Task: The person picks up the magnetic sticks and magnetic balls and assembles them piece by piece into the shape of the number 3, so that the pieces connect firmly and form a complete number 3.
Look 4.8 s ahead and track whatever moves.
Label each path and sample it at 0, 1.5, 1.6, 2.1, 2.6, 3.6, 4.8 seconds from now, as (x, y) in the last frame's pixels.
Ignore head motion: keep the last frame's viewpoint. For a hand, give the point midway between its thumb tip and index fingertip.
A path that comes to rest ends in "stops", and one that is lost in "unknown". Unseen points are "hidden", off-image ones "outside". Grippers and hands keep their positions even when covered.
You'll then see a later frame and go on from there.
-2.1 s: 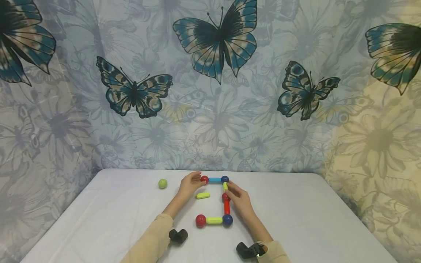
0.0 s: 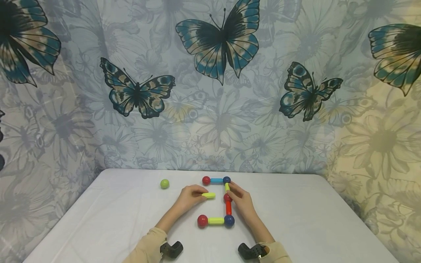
lime green magnetic stick: (209, 195) (217, 197) stops
lime green magnetic ball: (164, 184) (164, 184) (164, 184) (164, 184) (164, 184) (164, 184) (178, 184)
left hand: (213, 196) (221, 197) (221, 197) (221, 195) (211, 187) (172, 177) (185, 183)

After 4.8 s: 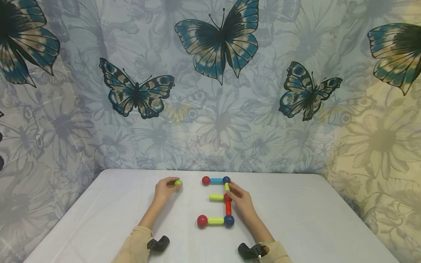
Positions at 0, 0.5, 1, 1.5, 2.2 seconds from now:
lime green magnetic ball: (178, 184) (192, 189) (201, 194) (205, 198) (205, 198)
left hand: (185, 183) (200, 188) (209, 194) (213, 197) (213, 198)

